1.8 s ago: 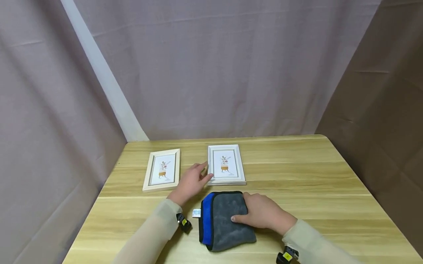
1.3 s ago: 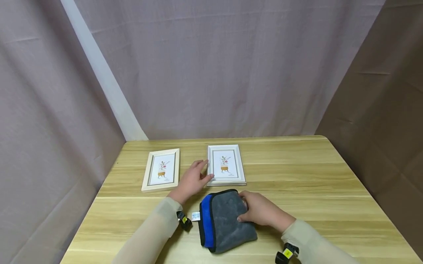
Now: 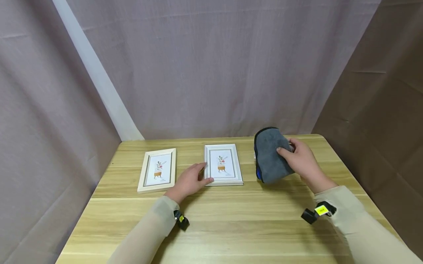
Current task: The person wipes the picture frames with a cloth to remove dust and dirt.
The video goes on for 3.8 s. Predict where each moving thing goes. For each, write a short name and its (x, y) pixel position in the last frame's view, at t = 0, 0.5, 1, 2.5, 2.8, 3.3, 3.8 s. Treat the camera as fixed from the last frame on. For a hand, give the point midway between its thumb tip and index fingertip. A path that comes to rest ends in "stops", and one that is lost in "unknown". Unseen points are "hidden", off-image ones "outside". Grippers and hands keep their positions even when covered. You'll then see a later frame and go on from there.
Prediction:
gray and blue cleaning cloth: (272, 155) (251, 158) (244, 168) (240, 162) (239, 158) (236, 152) (236, 150)
right hand: (284, 145) (264, 151) (247, 175) (242, 173) (241, 167) (238, 160) (237, 156)

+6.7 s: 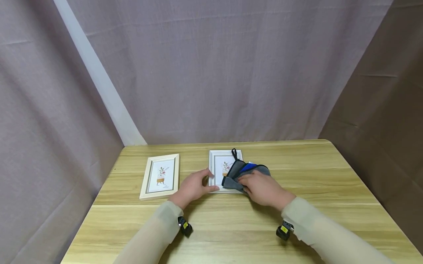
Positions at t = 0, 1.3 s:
gray and blue cleaning cloth: (245, 175) (243, 156)
right hand: (248, 184) (244, 160)

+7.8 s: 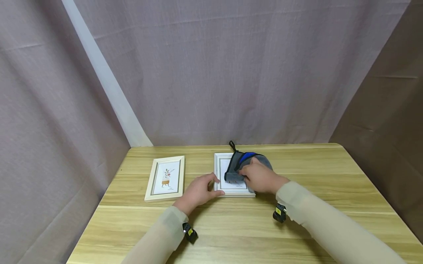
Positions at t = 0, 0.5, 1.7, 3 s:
right hand: (248, 175) (249, 182) (248, 186) (240, 173)

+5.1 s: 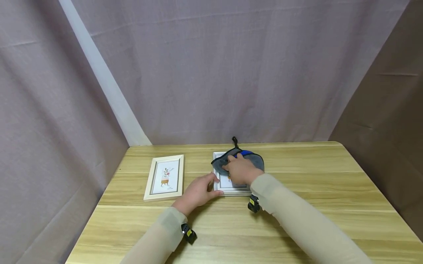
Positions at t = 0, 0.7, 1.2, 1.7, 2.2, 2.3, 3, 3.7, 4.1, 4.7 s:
gray and blue cleaning cloth: (239, 164) (239, 169) (240, 172) (241, 175) (241, 175) (241, 174) (244, 173) (247, 173) (247, 170) (245, 163)
right hand: (233, 171) (234, 179) (234, 182) (234, 186) (235, 186) (235, 185) (240, 184) (246, 184) (245, 180) (243, 174)

